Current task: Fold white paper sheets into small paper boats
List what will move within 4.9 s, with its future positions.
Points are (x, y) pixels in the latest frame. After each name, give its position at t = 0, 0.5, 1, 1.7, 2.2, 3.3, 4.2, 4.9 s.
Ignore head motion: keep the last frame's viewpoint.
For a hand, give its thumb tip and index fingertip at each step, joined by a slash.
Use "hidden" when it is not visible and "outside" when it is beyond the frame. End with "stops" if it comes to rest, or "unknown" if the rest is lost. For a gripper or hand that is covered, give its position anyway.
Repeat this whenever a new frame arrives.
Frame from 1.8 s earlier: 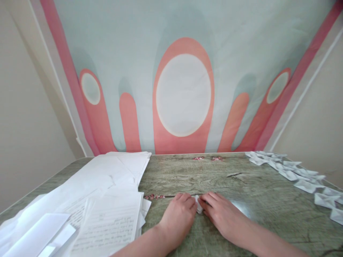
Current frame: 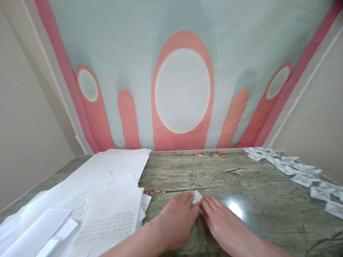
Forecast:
left hand: (193, 228)/(198, 206) (189, 217)/(196, 205) unknown
right hand: (208, 214)/(201, 209) (209, 210)/(203, 210) (204, 205)/(204, 209) (204, 200)/(203, 204) (203, 194)/(204, 200) (200, 194)/(202, 197) (206, 199)/(198, 199) (209, 198)/(200, 199)

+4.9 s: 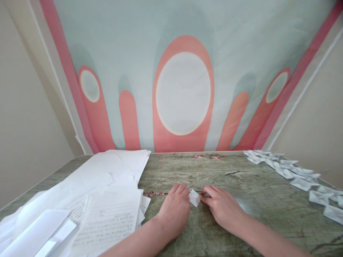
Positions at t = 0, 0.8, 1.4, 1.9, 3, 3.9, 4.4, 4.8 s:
small folded white paper boat: (195, 198) (197, 199) (195, 206) (197, 197) (200, 199) (196, 199) stops
left hand: (189, 208)/(190, 200) (191, 206)/(195, 204) (194, 205)/(193, 201) (193, 203)/(194, 196) (195, 204)/(195, 196) (193, 204)/(194, 206) (192, 201)/(190, 201) (193, 198)/(189, 200)
right hand: (209, 201)/(200, 202) (202, 198)/(204, 199) (201, 204)/(201, 204) (200, 200)/(199, 203) (206, 201)/(204, 204) (202, 204)/(201, 209) (202, 197)/(205, 203) (202, 198)/(205, 202)

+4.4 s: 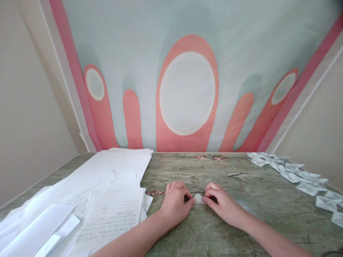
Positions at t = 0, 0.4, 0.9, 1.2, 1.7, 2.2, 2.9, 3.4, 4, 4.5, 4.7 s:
left hand: (194, 201)/(192, 202) (195, 198)/(191, 200) (195, 199)/(192, 199) (194, 200)/(192, 195) (195, 201)/(194, 195) (198, 205)/(202, 204) (199, 214)/(201, 202) (200, 217)/(202, 203) (197, 217)/(196, 205) (193, 219)/(194, 209) (193, 218)/(194, 206)
right hand: (204, 197)/(208, 204) (204, 198)/(208, 203) (204, 199)/(208, 203) (204, 199)/(207, 201) (204, 199)/(204, 200) (204, 199)/(203, 199) (206, 203)/(199, 201) (212, 209)/(201, 202) (215, 211)/(201, 201) (216, 209)/(204, 201) (219, 212)/(205, 203)

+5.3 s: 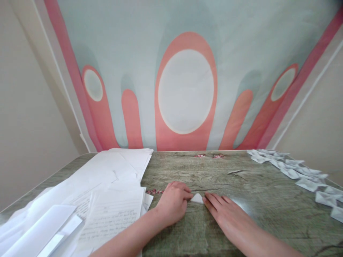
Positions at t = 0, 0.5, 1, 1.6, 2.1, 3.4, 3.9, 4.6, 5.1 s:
left hand: (184, 200)/(196, 200) (192, 210)/(193, 204) (193, 211)/(192, 205) (183, 197)/(194, 197) (194, 200)/(192, 196) (197, 203)/(197, 203) (200, 206)/(198, 207) (196, 199)/(194, 202) (196, 198)/(194, 200)
right hand: (218, 210)/(204, 199) (217, 210)/(204, 199) (217, 208)/(204, 199) (216, 207)/(204, 199) (213, 206)/(202, 201) (201, 203)/(202, 208) (202, 202)/(204, 209) (203, 196)/(204, 202) (204, 196)/(206, 203)

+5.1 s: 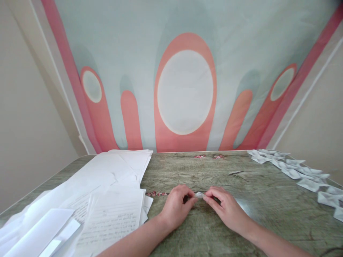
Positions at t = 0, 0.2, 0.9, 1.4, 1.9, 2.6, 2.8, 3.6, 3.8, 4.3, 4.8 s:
small folded white paper boat: (199, 195) (200, 199) (200, 204) (198, 199) (199, 203) (199, 202) (199, 202) (198, 191) (198, 189) (199, 194) (198, 189)
left hand: (196, 200)/(195, 202) (198, 200)/(197, 202) (199, 203)/(200, 208) (193, 198)/(195, 199) (195, 203)/(196, 203) (198, 204)/(199, 206) (198, 203)/(199, 205) (189, 190)/(189, 191) (189, 188)/(188, 188) (191, 193)/(191, 192) (191, 187)/(188, 188)
right hand: (205, 198)/(207, 205) (204, 202)/(206, 208) (204, 204)/(207, 212) (204, 201)/(203, 204) (202, 206)/(201, 203) (204, 203)/(201, 207) (205, 203)/(202, 207) (208, 191)/(205, 192) (209, 188)/(206, 189) (206, 196)/(202, 193) (207, 191)/(201, 191)

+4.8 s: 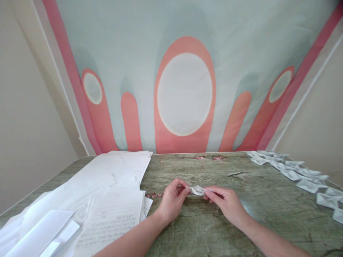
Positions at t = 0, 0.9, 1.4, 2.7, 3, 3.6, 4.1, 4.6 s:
small folded white paper boat: (197, 191) (197, 198) (198, 202) (196, 195) stops
left hand: (191, 189)/(188, 189) (195, 203)/(195, 195) (197, 204)/(197, 201) (189, 193)/(194, 191) (189, 196)/(194, 189) (187, 191)/(192, 190) (187, 195)/(193, 195) (186, 195)/(193, 192)
right hand: (207, 192)/(201, 192) (203, 202)/(201, 201) (204, 204)/(205, 208) (205, 195)/(202, 199) (205, 195)/(202, 196) (207, 194)/(203, 194) (206, 195)/(202, 196) (207, 193)/(203, 192)

